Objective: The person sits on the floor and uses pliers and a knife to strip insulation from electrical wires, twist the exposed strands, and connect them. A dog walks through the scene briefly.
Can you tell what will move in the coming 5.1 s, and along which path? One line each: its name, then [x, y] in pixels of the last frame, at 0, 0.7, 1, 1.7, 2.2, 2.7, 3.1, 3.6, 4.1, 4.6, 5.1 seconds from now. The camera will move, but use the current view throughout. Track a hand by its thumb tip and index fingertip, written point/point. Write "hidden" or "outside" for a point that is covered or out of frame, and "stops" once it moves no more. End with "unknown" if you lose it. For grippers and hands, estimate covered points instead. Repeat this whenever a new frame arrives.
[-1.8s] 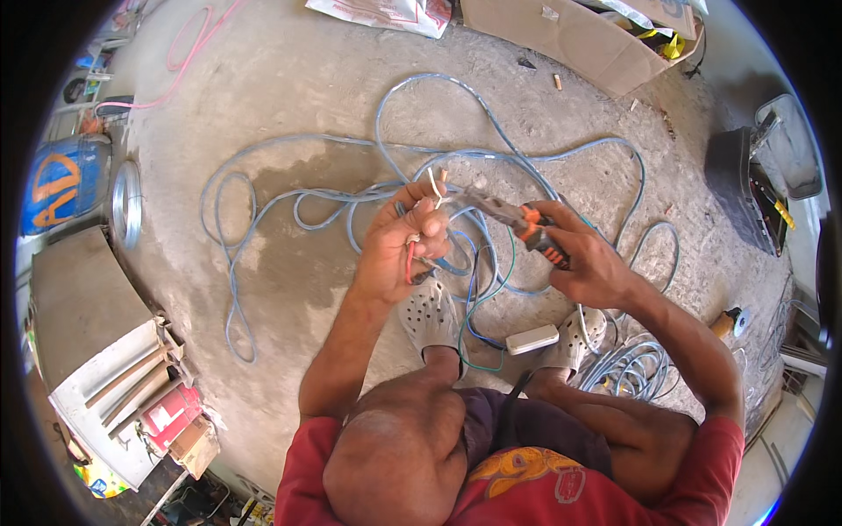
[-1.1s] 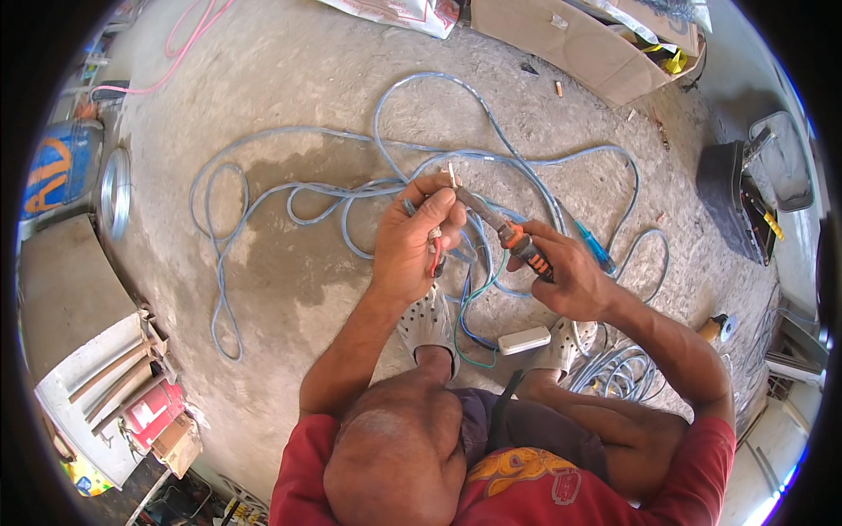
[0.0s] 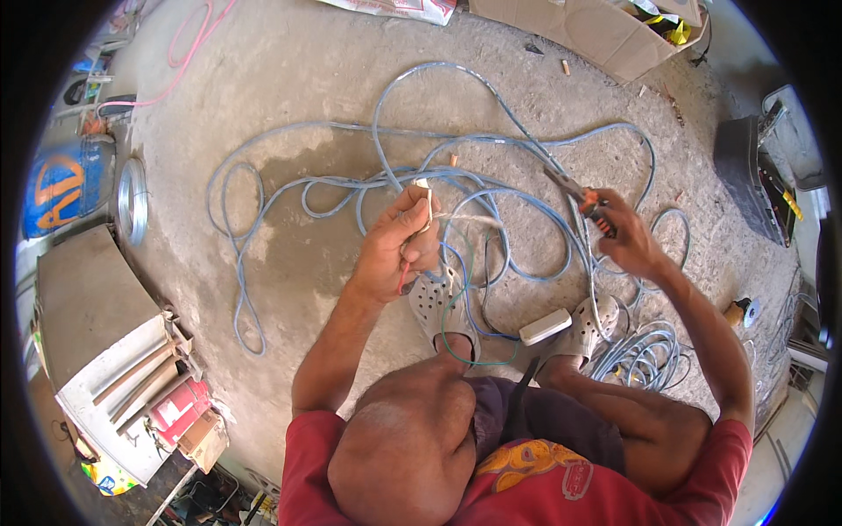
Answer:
orange and black pliers: [587, 203] [534, 155] [545, 138] [538, 200] [538, 205] [542, 207] [649, 153] [596, 202] [607, 206] stops
long blue cable with red and white wire ends: [421, 230] [469, 207] [492, 190] [463, 189] [469, 192] [471, 199] [467, 264] [451, 242] [510, 243] [512, 260] [504, 262]
left hand: [419, 202]/[436, 210] [503, 222]/[493, 196] [506, 198]/[499, 182] [463, 158]/[474, 162] [472, 163]/[477, 175] [474, 173]/[478, 179] [462, 278]/[460, 273] [460, 218]/[469, 235] [520, 219]/[519, 233] [518, 240]/[514, 254] [514, 238]/[517, 261]
right hand: [603, 236]/[584, 209] [521, 204]/[524, 191] [527, 168]/[520, 178] [564, 248]/[538, 216] [563, 249]/[542, 219] [570, 243]/[545, 215] [663, 174]/[650, 164] [608, 205]/[604, 193] [536, 229]/[531, 214] [523, 254]/[529, 237] [527, 253]/[527, 238]

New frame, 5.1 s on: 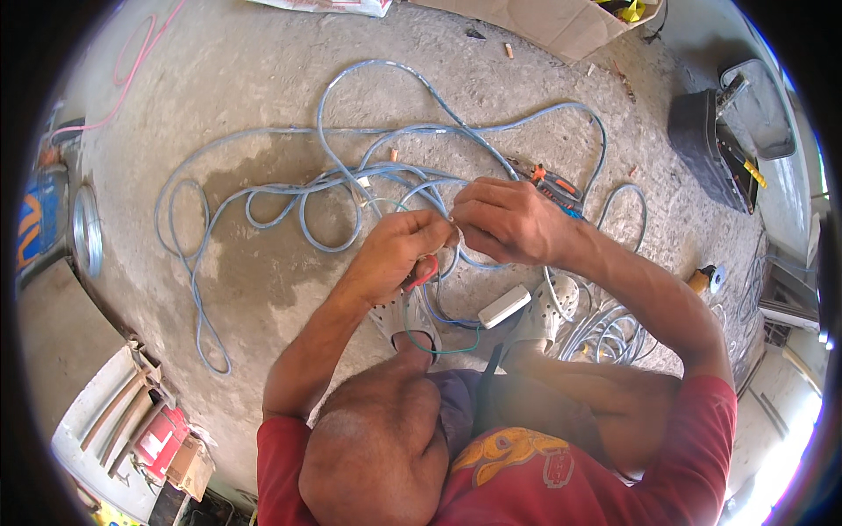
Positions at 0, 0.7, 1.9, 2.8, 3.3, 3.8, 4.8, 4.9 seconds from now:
long blue cable with red and white wire ends: [439, 247] [443, 250] [411, 211] [447, 209] [437, 202] [458, 231] stops
left hand: [447, 221]/[454, 244] [452, 230]/[450, 250] [431, 209]/[426, 198] [455, 208]/[447, 199] [441, 205]/[437, 202] [462, 226]/[452, 235] [454, 229]/[454, 229] [454, 234]/[453, 235]
right hand: [462, 235]/[460, 220] [479, 235]/[482, 218] [460, 214]/[459, 209] [464, 209]/[466, 195] [462, 212]/[461, 194] [476, 225]/[485, 211] [475, 228]/[466, 212] [482, 223]/[476, 213]

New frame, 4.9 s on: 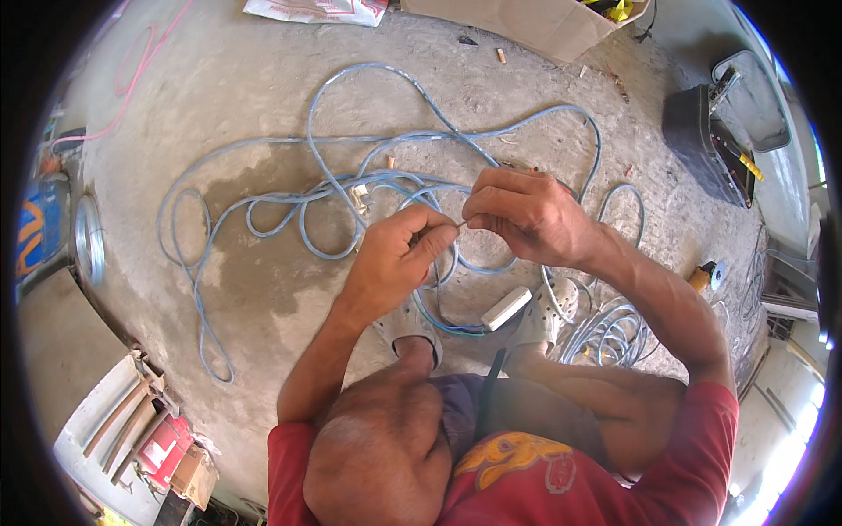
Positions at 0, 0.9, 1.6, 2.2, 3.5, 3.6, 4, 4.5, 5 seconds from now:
long blue cable with red and white wire ends: [450, 229] [369, 239] [364, 210] [427, 111] [522, 214] [520, 217] [514, 257] [501, 283] [503, 259]
left hand: [451, 235]/[450, 236] [387, 239]/[383, 241] [359, 190]/[365, 187] [377, 49]/[388, 43] [514, 181]/[494, 219] [509, 194]/[493, 233] [476, 253]/[484, 236] [477, 287]/[474, 279] [476, 242]/[477, 271]
right hand: [477, 224]/[471, 214] [520, 205]/[516, 194] [529, 199]/[517, 177] [396, 75]/[392, 93] [528, 205]/[528, 195] [526, 217]/[523, 204] [507, 252]/[503, 256] [503, 280]/[499, 268] [500, 259]/[496, 250]

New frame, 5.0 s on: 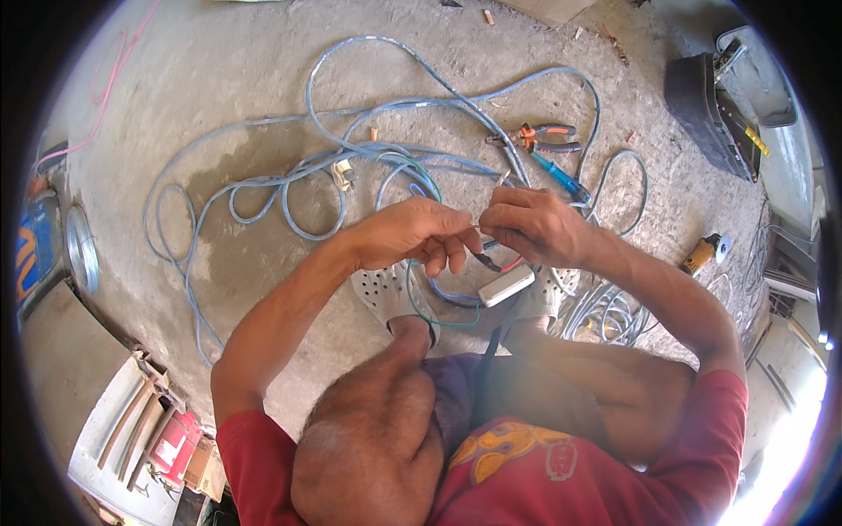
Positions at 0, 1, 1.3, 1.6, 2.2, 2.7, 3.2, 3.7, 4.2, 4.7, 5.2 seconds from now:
orange and black pliers: [530, 137] [530, 137] [530, 137] [530, 137] [530, 137] [530, 137] [531, 138] [535, 147] [442, 131] [462, 147] [486, 170]
long blue cable with red and white wire ends: [497, 237] [510, 235] [499, 226] [500, 239] [503, 248] [513, 271] [435, 217] [427, 228] [380, 124] [395, 100] [425, 78]
thin green wire: [413, 296] [413, 296] [413, 296] [413, 296] [413, 296] [413, 296] [413, 296] [413, 296] [426, 209] [315, 192] [271, 199]
left hand: [466, 219]/[469, 251] [456, 232]/[454, 223] [447, 193]/[453, 229] [434, 189]/[441, 233] [445, 247]/[438, 243] [324, 179]/[322, 167] [393, 160]/[399, 169] [419, 217]/[432, 213] [438, 211]/[432, 191] [404, 178]/[416, 165] [382, 175]/[391, 152]
right hand: [493, 237]/[489, 227] [493, 217]/[485, 233] [489, 221]/[487, 221] [490, 236]/[488, 226] [481, 247]/[478, 239] [497, 274]/[496, 267] [561, 156]/[555, 137] [536, 196]/[532, 187] [477, 199]/[460, 165] [506, 214]/[466, 153] [538, 233]/[500, 191]

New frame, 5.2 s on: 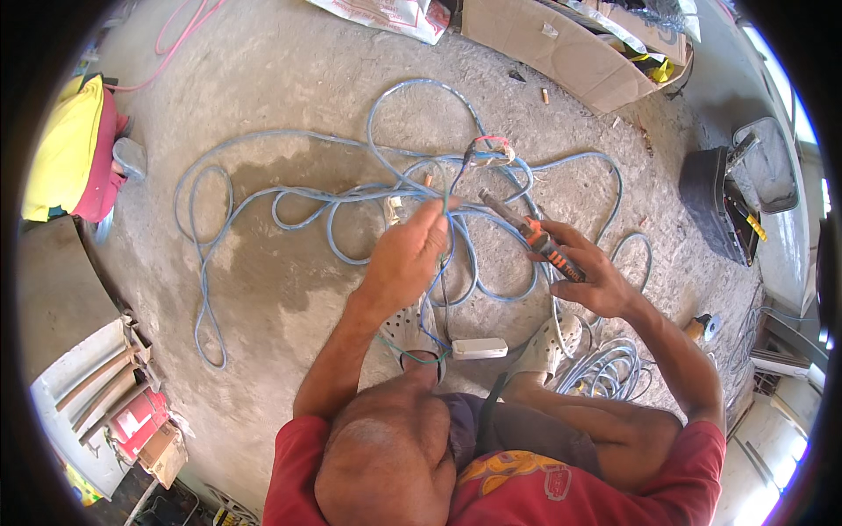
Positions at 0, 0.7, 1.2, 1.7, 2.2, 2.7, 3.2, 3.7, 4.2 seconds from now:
orange and black pliers: [534, 235] [512, 230] [492, 294] [618, 177] [505, 243] [497, 252] stops
thin green wire: [445, 217] [522, 293] [467, 302] [428, 226] [474, 195] [443, 195] [437, 193] [445, 195] [458, 195]
left hand: [447, 221]/[454, 203] [478, 309]/[492, 303] [486, 313]/[494, 311] [419, 239]/[426, 229] [458, 215]/[455, 181] [448, 212]/[454, 178] [446, 213]/[454, 178] [445, 214]/[448, 178] [452, 221]/[450, 179]
right hand: [560, 294]/[535, 254] [533, 289]/[524, 259] [530, 307]/[529, 290] [595, 230]/[590, 196] [521, 305]/[504, 269] [511, 312]/[507, 294] [511, 313]/[505, 295] [516, 314]/[506, 293] [506, 289]/[502, 262]

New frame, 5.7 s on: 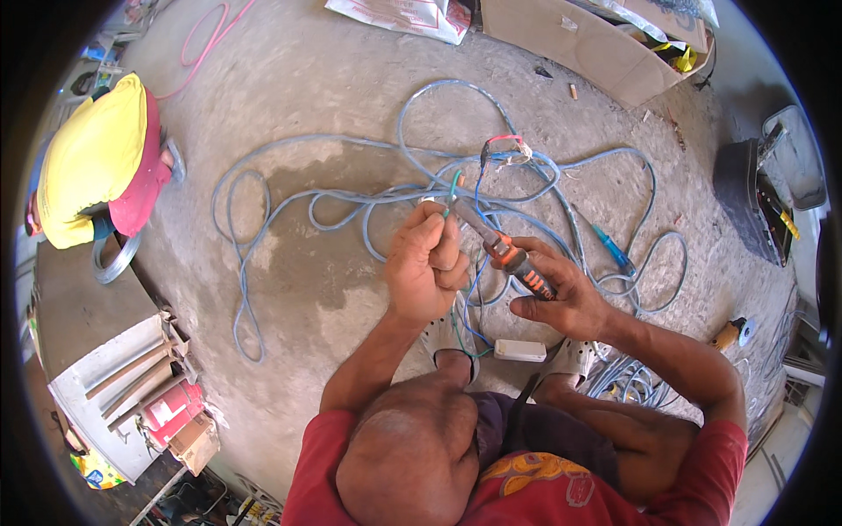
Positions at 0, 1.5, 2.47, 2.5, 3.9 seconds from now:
orange and black pliers: [505, 251] [566, 251] [542, 173] [544, 176] [545, 164]
thin green wire: [449, 208] [494, 264] [518, 231] stops
left hand: [426, 217]/[443, 234] [475, 260]/[477, 292] [506, 230]/[510, 221] [504, 224]/[510, 216] [501, 245]/[500, 242]
right hand: [516, 310]/[499, 267] [600, 249]/[596, 241] [537, 232]/[538, 235] [536, 228]/[534, 239] [535, 218]/[539, 212]

